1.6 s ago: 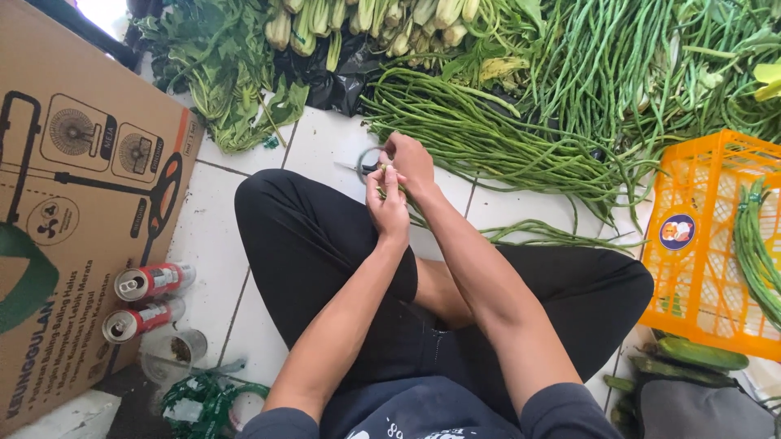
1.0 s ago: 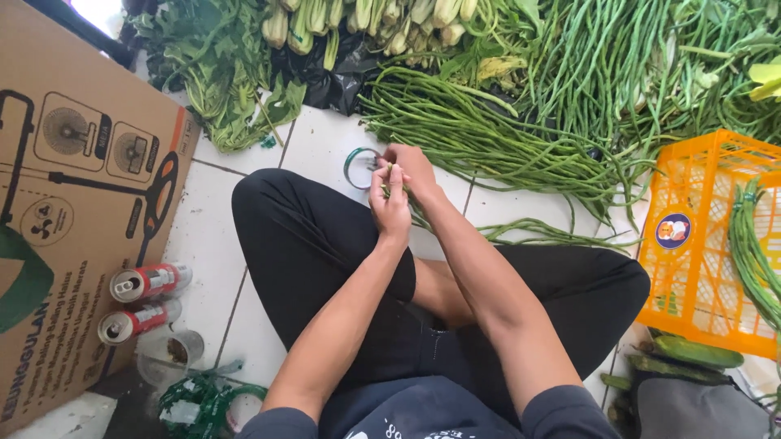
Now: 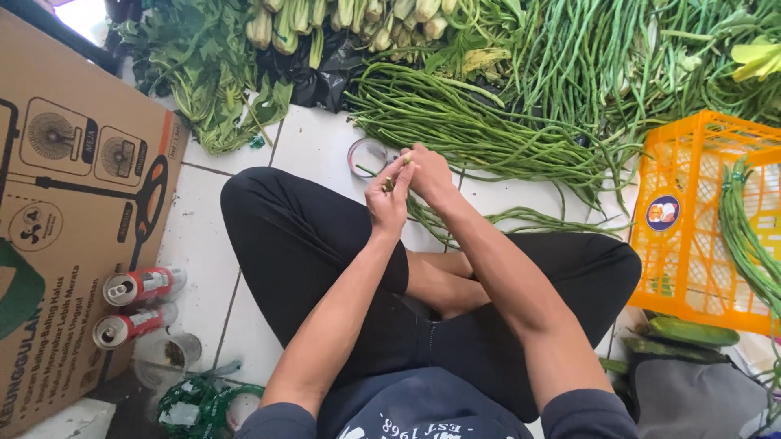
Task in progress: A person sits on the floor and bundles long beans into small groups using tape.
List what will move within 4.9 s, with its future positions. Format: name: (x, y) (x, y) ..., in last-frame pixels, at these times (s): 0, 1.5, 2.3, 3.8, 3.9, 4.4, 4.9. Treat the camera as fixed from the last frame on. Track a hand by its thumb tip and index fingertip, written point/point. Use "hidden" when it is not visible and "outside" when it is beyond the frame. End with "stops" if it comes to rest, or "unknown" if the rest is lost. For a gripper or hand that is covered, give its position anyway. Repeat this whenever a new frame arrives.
small bunch of long beans: (427, 219) (460, 233) (459, 230) (469, 234) stops
scissors with black and orange handles: hidden (460, 186) (445, 175) (475, 193) stops
left hand: (412, 166)/(409, 157) (447, 170)/(442, 162) (440, 165)/(438, 157) (459, 170)/(458, 167) stops
right hand: (406, 168)/(406, 165) (457, 201)/(461, 179) (440, 187)/(441, 172) (460, 213)/(471, 193) stops

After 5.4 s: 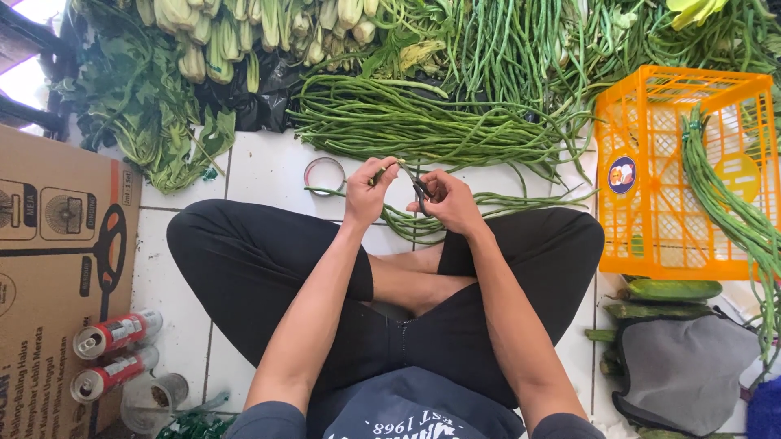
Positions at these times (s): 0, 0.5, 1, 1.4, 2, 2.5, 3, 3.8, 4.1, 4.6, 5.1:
scissors with black and orange handles: (419, 184) (419, 185) (435, 178) (432, 188) (406, 186) (407, 193) stops
left hand: (396, 167)/(398, 162) (396, 168)/(398, 162) (391, 162)/(393, 157) (390, 163)/(391, 158) (391, 170)/(395, 159) (361, 160)/(363, 151) (400, 185)/(382, 169) (383, 184)/(389, 167) (380, 182)/(390, 175) (392, 192)/(390, 178) (373, 177)/(384, 173)
right hand: (410, 207)/(419, 186) (410, 208)/(421, 186) (421, 193)/(437, 178) (431, 201)/(442, 198) (407, 193)/(404, 171) (380, 215)/(384, 202) (390, 202)/(399, 200) (395, 202)/(394, 194) (392, 204)/(396, 196) (395, 199)/(402, 193) (399, 197)/(405, 191)

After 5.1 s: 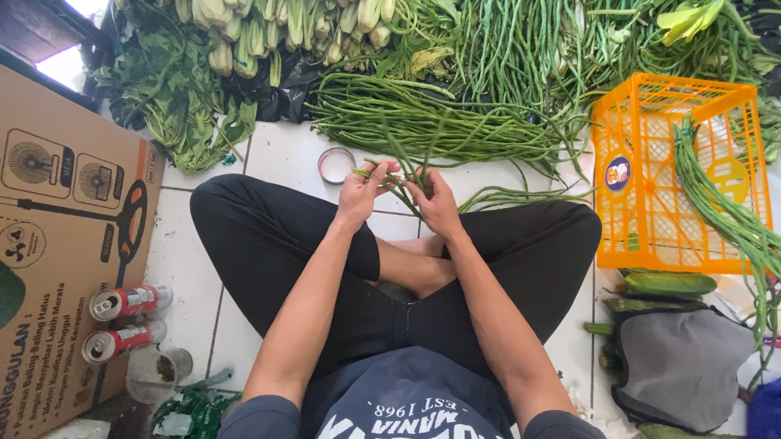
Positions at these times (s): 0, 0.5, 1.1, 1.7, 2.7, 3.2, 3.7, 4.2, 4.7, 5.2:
left hand: (384, 164)/(393, 163) (378, 164)/(387, 172) (373, 160)/(377, 166) (346, 149)/(359, 161) (360, 157)/(371, 168) (379, 163)/(388, 151) (397, 174)/(398, 173) (400, 179)/(404, 169) (393, 176)/(399, 165) (397, 178)/(404, 168)
right hand: (407, 186)/(413, 181) (401, 184)/(409, 182) (397, 192)/(398, 191) (399, 195)/(399, 193) (402, 182)/(393, 192) (405, 183)/(402, 197) (399, 175)/(401, 159) (399, 174)/(399, 167) (400, 175)/(406, 164) (402, 174)/(401, 170)

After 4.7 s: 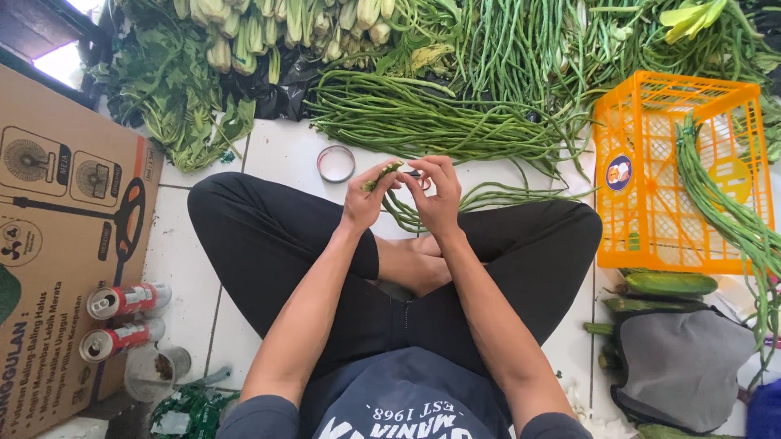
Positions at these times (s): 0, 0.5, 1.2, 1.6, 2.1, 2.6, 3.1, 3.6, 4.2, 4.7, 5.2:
small bunch of long beans: (409, 218) (409, 219) (423, 213) (430, 190) (455, 207) (433, 222) (423, 223) (421, 225) stops
left hand: (394, 173)/(399, 163) (398, 175)/(405, 166) (362, 153)/(351, 178) (353, 151)/(343, 178) (373, 154)/(360, 177) (384, 164)/(379, 188) (381, 169)/(382, 186) (380, 172)/(382, 187) (382, 171)/(387, 184) (377, 172)/(382, 185) (375, 165)/(377, 187)
right hand: (401, 172)/(407, 162) (403, 172)/(402, 168) (422, 228)/(427, 219) (515, 187)/(509, 176) (553, 188)/(552, 167) (381, 179)/(374, 152) (360, 184)/(356, 166) (361, 176)/(359, 173) (363, 174)/(359, 170) (352, 184)/(346, 172) (355, 185)/(347, 161)

